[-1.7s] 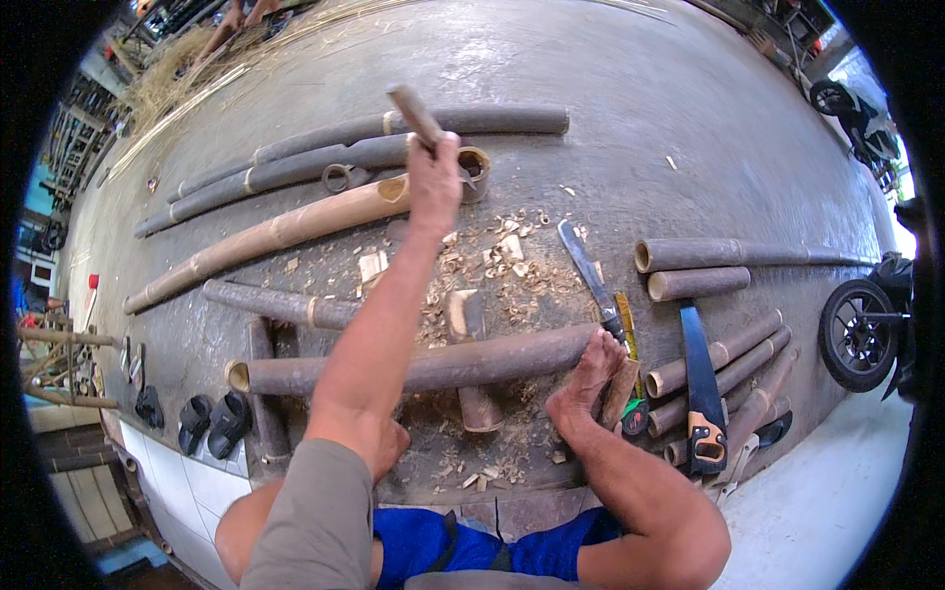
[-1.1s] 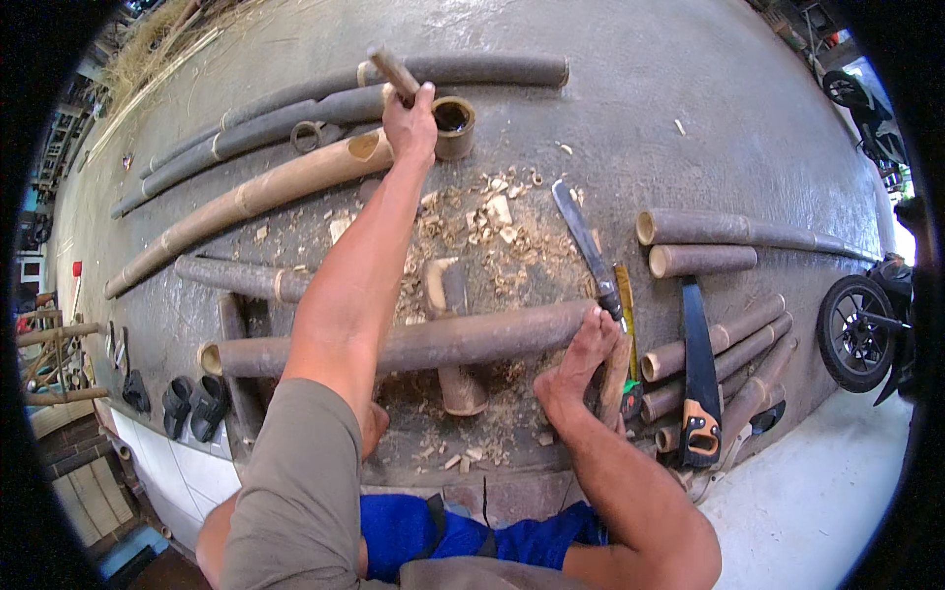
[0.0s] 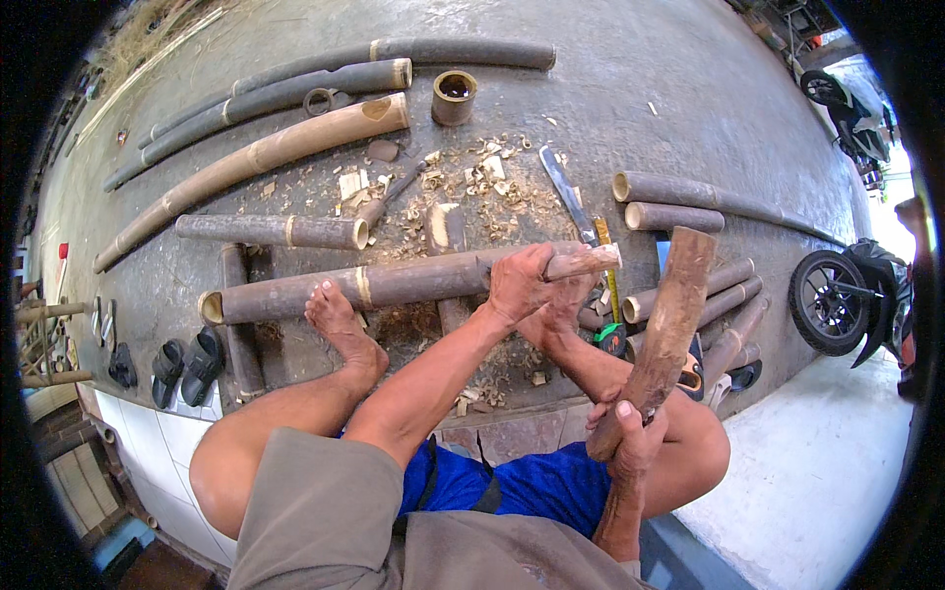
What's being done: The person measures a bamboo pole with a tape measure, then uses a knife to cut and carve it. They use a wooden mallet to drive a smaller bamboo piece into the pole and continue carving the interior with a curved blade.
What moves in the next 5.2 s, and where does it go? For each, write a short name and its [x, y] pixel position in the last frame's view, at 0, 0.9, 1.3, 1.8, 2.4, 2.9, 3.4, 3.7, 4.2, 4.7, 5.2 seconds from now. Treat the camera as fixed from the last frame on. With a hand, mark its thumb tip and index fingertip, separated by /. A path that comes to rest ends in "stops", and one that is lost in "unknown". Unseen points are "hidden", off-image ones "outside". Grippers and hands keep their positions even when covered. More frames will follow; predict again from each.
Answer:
wooden-handled curved chisel: [546, 267] [546, 261] [540, 266] [534, 266] [525, 268] [521, 265] [531, 276] [464, 158] [406, 63] [392, 73] [355, 258]
wooden club mallet: [661, 347] [679, 310] [821, 334] [798, 364] [616, 293] [640, 322] [718, 309] [705, 315] [673, 307] [724, 316] [565, 295]
left hand: [563, 280]/[549, 259] [557, 272]/[541, 258] [553, 276]/[543, 260] [551, 274]/[546, 254] [541, 286]/[526, 274] [529, 278]/[519, 264] [547, 276]/[529, 273] [499, 160]/[487, 170] [420, 46]/[414, 55] [406, 56]/[402, 66] [359, 234]/[363, 249]
right hand: [625, 404]/[621, 386] [760, 308]/[753, 306] [768, 332]/[758, 333] [783, 335]/[772, 330] [676, 348]/[680, 336] [628, 364]/[634, 347] [703, 356]/[701, 339] [679, 367]/[688, 340] [652, 358]/[667, 335] [656, 385]/[655, 357] [541, 377]/[562, 333]

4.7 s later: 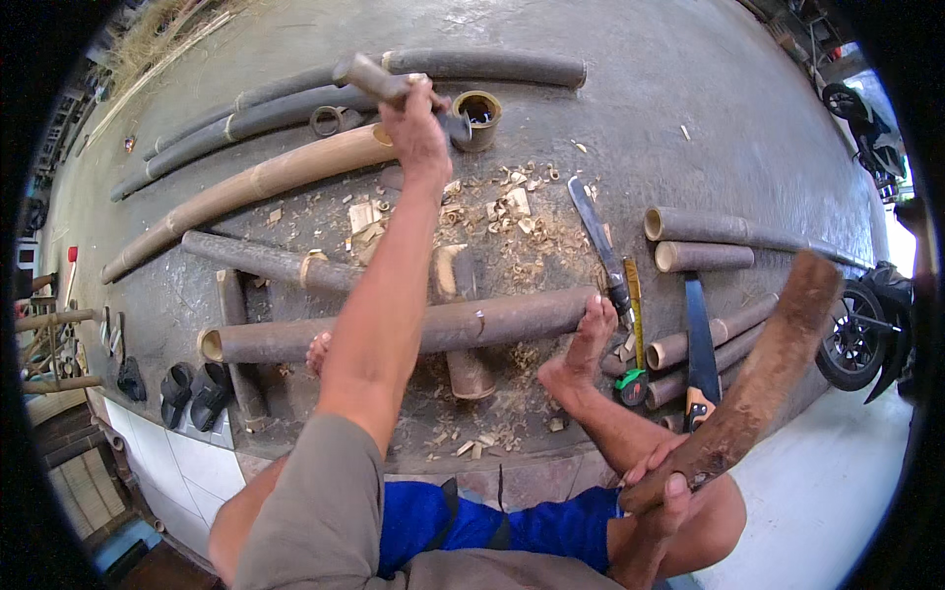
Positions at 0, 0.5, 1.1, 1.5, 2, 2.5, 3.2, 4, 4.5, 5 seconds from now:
wooden-handled curved chisel: [405, 97] [367, 309] [370, 318] [385, 317] hidden hidden [409, 324] hidden hidden hidden
wooden club mallet: [753, 395] [596, 374] [574, 371] [338, 258] [50, 372] hidden [315, 346] hidden hidden hidden
left hand: [420, 78]/[416, 88] [370, 283]/[375, 300] [381, 290]/[384, 305] [395, 296]/[394, 301] [410, 301]/[388, 280] [405, 297]/[401, 281] [417, 303]/[403, 286] [427, 297]/[410, 278] [430, 298]/[419, 278] [433, 290]/[426, 272]
right hand: [677, 474]/[679, 436] [562, 458]/[587, 408] [553, 454]/[579, 407] [408, 438]/[454, 311] [155, 442]/[98, 347] [108, 419]/[61, 318] [362, 394]/[325, 303] [121, 397]/[41, 315] [115, 388]/[52, 318] [160, 390]/[62, 317]

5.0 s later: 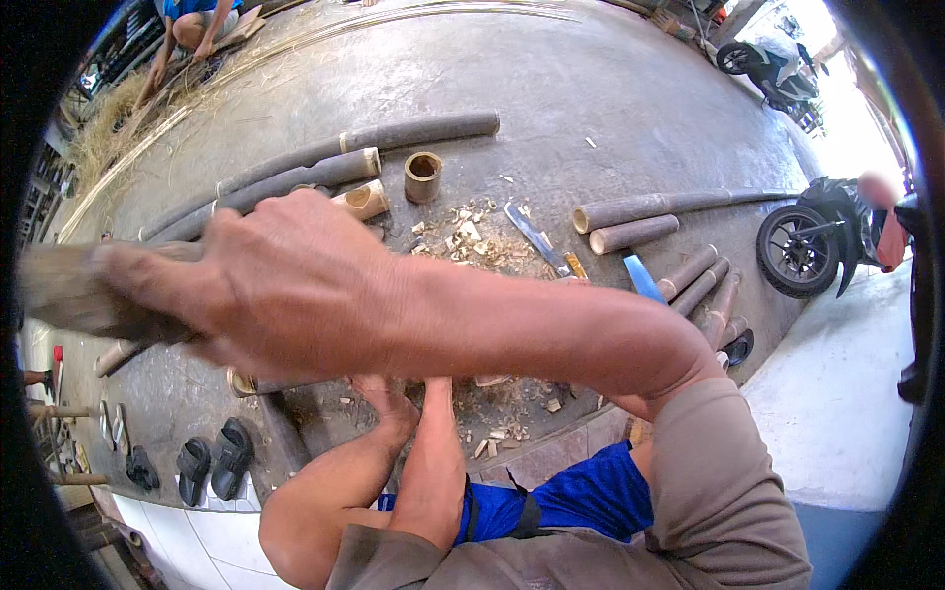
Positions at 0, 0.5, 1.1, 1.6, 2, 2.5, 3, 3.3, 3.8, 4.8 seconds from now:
wooden-handled curved chisel: hidden [415, 334] [412, 329] [376, 166] [385, 153] [544, 284] [552, 310] [554, 313] [546, 300] [535, 298]
wooden club mallet: [118, 292] [514, 258] [626, 292] [638, 294] [657, 295] [674, 324] [645, 342] [647, 342] [657, 298] [633, 299]
left hand: [419, 314]/[410, 303] [414, 313]/[421, 325] [410, 303]/[417, 314] [379, 146]/[383, 155] [393, 138]/[394, 148] [562, 284]/[547, 271] [565, 318]/[553, 303] [569, 319]/[552, 306] [556, 308]/[546, 291] [549, 304]/[535, 295]
right hand: [246, 340]/[174, 264] [570, 354]/[573, 259] [642, 358]/[661, 317] [643, 353]/[659, 324] [664, 350]/[669, 327] [648, 394]/[640, 377] [629, 407]/[621, 399] [632, 406]/[623, 399] [633, 354]/[636, 355] [638, 320]/[640, 320]

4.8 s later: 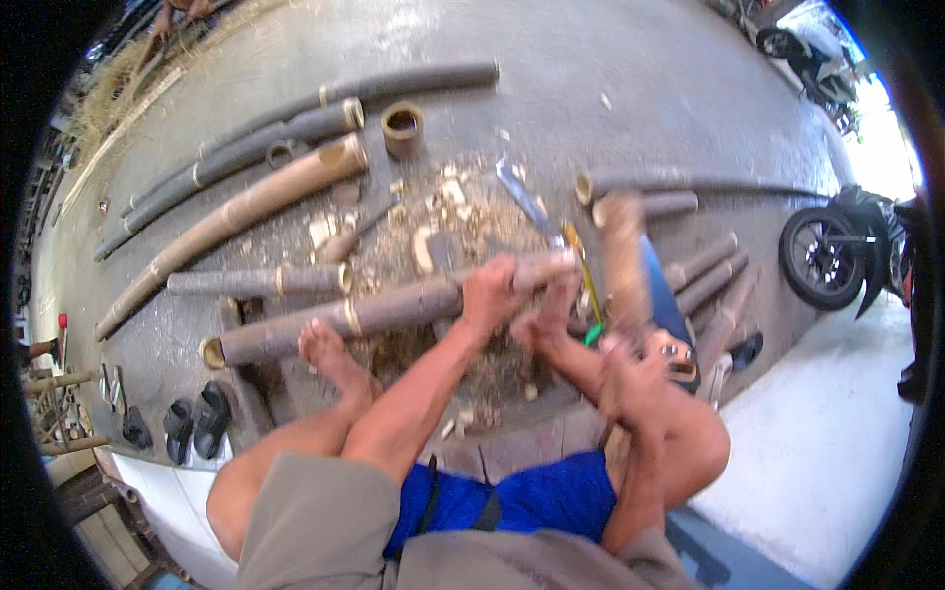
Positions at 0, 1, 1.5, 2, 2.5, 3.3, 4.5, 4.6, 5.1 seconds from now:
wooden-handled curved chisel: [517, 276] [380, 233] [516, 277] [512, 272] [514, 278] [481, 270] [385, 319] [379, 322] [391, 324]
wooden club mallet: [628, 295] [635, 313] [651, 311] [608, 276] [732, 266] [630, 321] [200, 289] [290, 314] [262, 310]
left hand: [532, 284]/[516, 272] [405, 235]/[396, 243] [533, 282]/[514, 276] [529, 276]/[513, 269] [530, 284]/[517, 272] [493, 269]/[481, 266] [381, 292]/[376, 286] stops
right hand: [629, 323]/[633, 320] [619, 346]/[621, 337] [638, 357]/[641, 348] [599, 314]/[609, 297] [687, 285]/[673, 300] [621, 344]/[620, 341] [281, 346]/[275, 273] [305, 341]/[304, 283] [296, 345]/[300, 289]

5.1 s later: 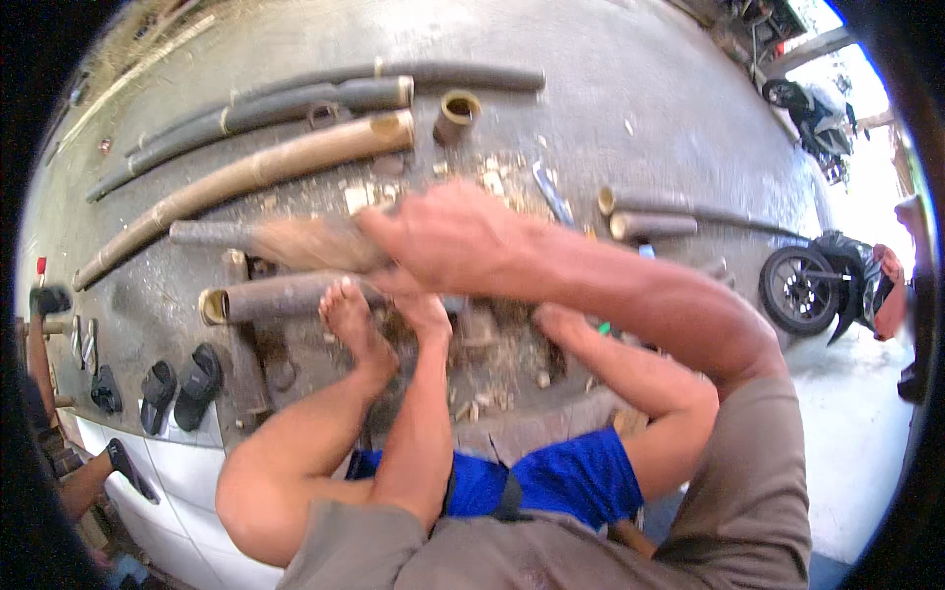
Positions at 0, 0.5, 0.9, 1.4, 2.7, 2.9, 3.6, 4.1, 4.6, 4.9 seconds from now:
wooden-handled curved chisel: [421, 299] [494, 289] [556, 281] [542, 283] [417, 286] [415, 282] [408, 269] [403, 259] hidden hidden
wooden club mallet: [347, 245] [443, 173] [666, 312] [697, 299] [380, 226] [363, 245] [388, 249] [477, 194] [400, 237] [342, 241]
left hand: [421, 272]/[413, 264] [534, 278]/[522, 271] [570, 290]/[553, 276] [557, 290]/[540, 280] [421, 264]/[419, 256] [419, 267]/[418, 255] [441, 262]/[444, 264] [409, 234]/[418, 253] [415, 244]/[408, 239] [420, 242]/[413, 235]
right hand: [385, 286]/[395, 230] [513, 275]/[528, 195] [670, 339]/[672, 318] [684, 308]/[671, 309] [455, 299]/[436, 194] [428, 306]/[393, 217] [438, 306]/[406, 226] [509, 272]/[519, 192] [469, 292]/[433, 214] [420, 294]/[375, 211]

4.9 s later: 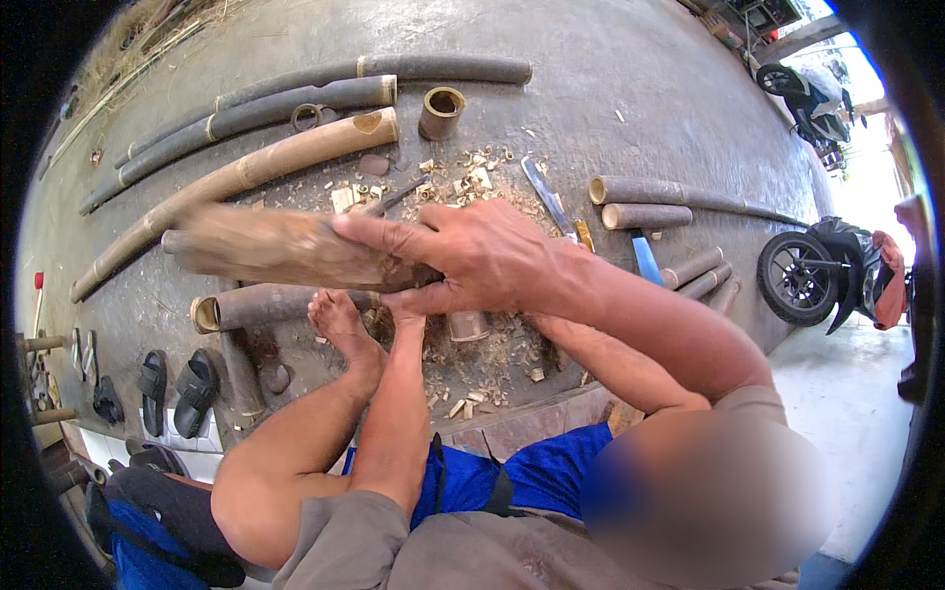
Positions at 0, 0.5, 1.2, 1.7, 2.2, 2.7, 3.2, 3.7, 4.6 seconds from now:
wooden-handled curved chisel: hidden hidden [539, 266] [530, 263] [432, 201] [390, 257] [444, 247] [596, 289] [547, 352]
wooden club mallet: [317, 251] [323, 248] [633, 193] [604, 288] [611, 287] [454, 143] [535, 237] [514, 314] [489, 399]
thick bamboo pole with carved holes: [366, 298] [366, 298] [366, 298] [366, 298] [366, 298] [366, 298] [366, 298] [366, 298] [384, 284]
left hand: [406, 242]/[399, 234] [407, 249]/[400, 239] [559, 272]/[543, 257] [541, 265]/[531, 254] [450, 200]/[436, 210] [394, 236]/[398, 251] [460, 230]/[452, 226] [599, 302]/[596, 274] [419, 302]/[418, 248]
right hand: [398, 300]/[349, 219] [351, 299]/[307, 224] [623, 271]/[656, 215] [599, 326]/[601, 309] [610, 308]/[619, 290] [496, 241]/[512, 158] [541, 312]/[551, 255] [505, 423]/[511, 386] [552, 342]/[545, 348]

